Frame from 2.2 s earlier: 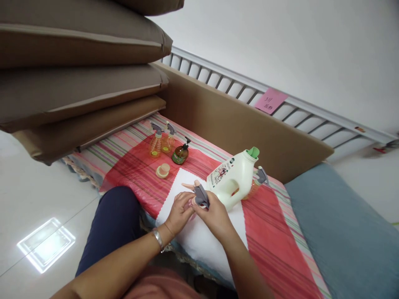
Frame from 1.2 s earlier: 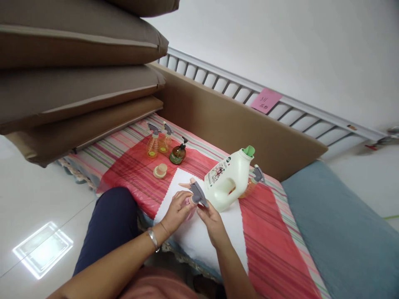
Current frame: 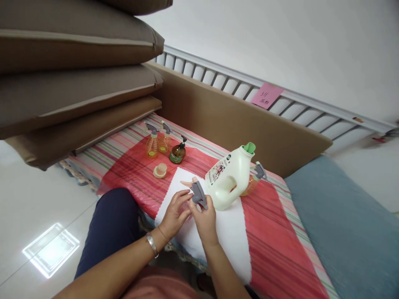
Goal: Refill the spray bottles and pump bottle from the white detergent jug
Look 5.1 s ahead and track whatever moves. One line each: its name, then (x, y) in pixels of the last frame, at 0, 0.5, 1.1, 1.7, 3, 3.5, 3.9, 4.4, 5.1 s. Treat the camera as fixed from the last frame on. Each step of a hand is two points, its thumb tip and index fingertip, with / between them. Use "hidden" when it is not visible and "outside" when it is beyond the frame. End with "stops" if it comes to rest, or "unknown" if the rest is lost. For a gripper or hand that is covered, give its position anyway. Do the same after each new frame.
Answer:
left hand: (191, 208)/(193, 195) (192, 207)/(194, 196) (192, 211)/(193, 196) (191, 212)/(193, 196) (191, 213)/(185, 190) (188, 223)/(184, 194) (188, 223)/(184, 194) (191, 225)/(186, 196) (199, 204)/(198, 197)
right hand: (190, 201)/(196, 200) (193, 202)/(193, 192) (189, 200)/(195, 199) (192, 200)/(193, 193) (190, 199)/(195, 198) (198, 197)/(201, 192) (195, 199)/(199, 196) (199, 202)/(202, 199) (194, 202)/(197, 199)

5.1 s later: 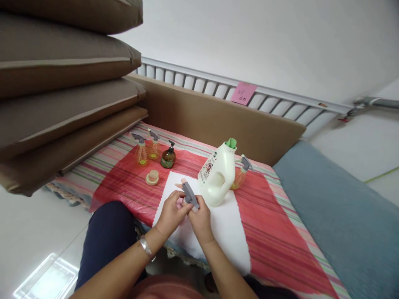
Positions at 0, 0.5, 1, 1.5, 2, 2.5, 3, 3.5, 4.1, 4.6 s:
left hand: (191, 204)/(189, 198) (183, 200)/(190, 195) (188, 201)/(191, 197) (186, 202)/(186, 196) (184, 199)/(186, 196) (188, 203)/(186, 196) (187, 200)/(182, 184) (185, 202)/(181, 192) (187, 214)/(185, 196) (186, 216)/(184, 196)
right hand: (186, 203)/(188, 199) (186, 205)/(187, 198) (185, 207)/(186, 197) (190, 202)/(188, 196) (186, 206)/(186, 198) (182, 210)/(184, 198) (199, 206)/(206, 186) (191, 201)/(186, 194) (186, 204)/(182, 198) (182, 204)/(177, 196)

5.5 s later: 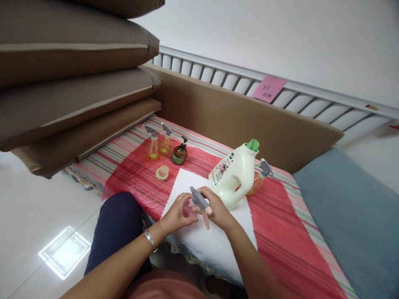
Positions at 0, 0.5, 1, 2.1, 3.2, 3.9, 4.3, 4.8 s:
left hand: (197, 218)/(196, 197) (197, 218)/(195, 196) (197, 216)/(195, 196) (197, 217)/(197, 195) (198, 217)/(198, 196) (200, 219)/(197, 198) (199, 218)/(196, 194) (195, 202)/(196, 194)
right hand: (192, 207)/(193, 198) (191, 202)/(191, 193) (193, 201)/(195, 198) (199, 203)/(197, 196) (199, 206)/(198, 198) (197, 204)/(198, 201) (194, 200)/(199, 201) (194, 201)/(197, 197)

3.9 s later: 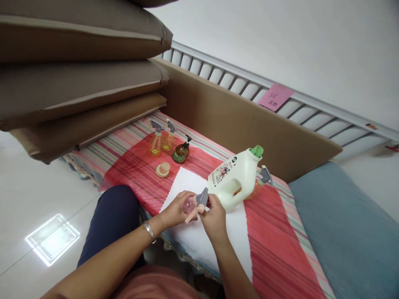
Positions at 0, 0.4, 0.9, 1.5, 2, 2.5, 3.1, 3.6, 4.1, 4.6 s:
left hand: (198, 219)/(198, 197) (198, 218)/(197, 193) (196, 202)/(197, 193) (193, 204)/(194, 196) (192, 203)/(193, 194) (193, 204)/(195, 194) (193, 208)/(196, 194) (193, 207)/(196, 193) (194, 207)/(197, 191) (196, 199)/(198, 196)

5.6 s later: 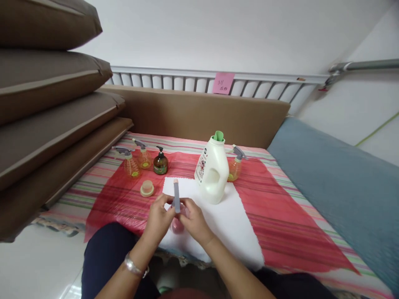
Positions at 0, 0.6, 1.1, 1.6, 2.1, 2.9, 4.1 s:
pink spray bottle with grey trigger head: (178, 216) (177, 209) (180, 213) (179, 210) (178, 212) (190, 208) (184, 211)
left hand: (176, 205)/(177, 204) (178, 205)/(179, 200) (181, 207)/(180, 200) (180, 202)/(181, 193) (175, 200)/(178, 195) (179, 173)/(184, 173) (160, 177)/(164, 164)
right hand: (179, 212)/(176, 202) (167, 227)/(180, 197) (171, 225)/(182, 200) (175, 226)/(181, 196) (175, 231)/(184, 200) (206, 192)/(201, 190) (215, 203)/(181, 205)

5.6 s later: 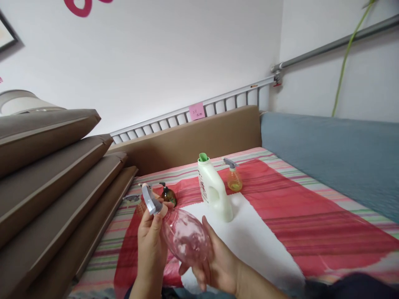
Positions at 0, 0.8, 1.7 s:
right hand: (202, 218)/(180, 242) (200, 221)/(180, 242) (196, 223)/(175, 255)

